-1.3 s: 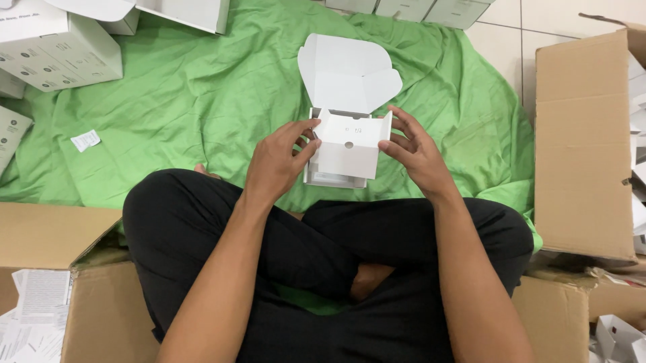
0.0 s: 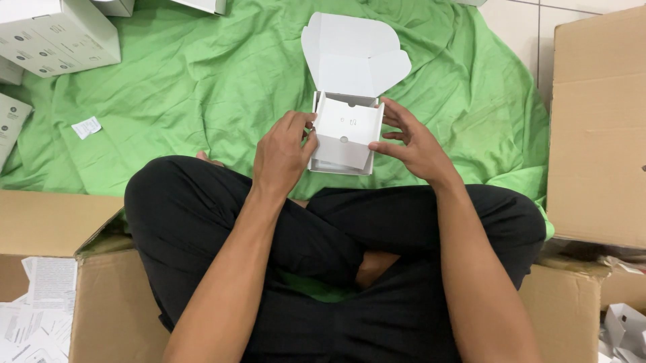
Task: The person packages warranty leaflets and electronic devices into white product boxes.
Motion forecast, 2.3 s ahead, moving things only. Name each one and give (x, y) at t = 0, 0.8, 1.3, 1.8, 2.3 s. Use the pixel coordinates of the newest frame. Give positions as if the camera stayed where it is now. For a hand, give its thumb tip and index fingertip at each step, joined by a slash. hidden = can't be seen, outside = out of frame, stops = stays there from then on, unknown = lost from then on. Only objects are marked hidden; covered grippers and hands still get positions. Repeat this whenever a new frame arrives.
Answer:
left hand: (313, 133)/(312, 119) (317, 139)/(311, 126) (314, 137)/(311, 123) (317, 139)/(310, 128) (316, 144)/(315, 105)

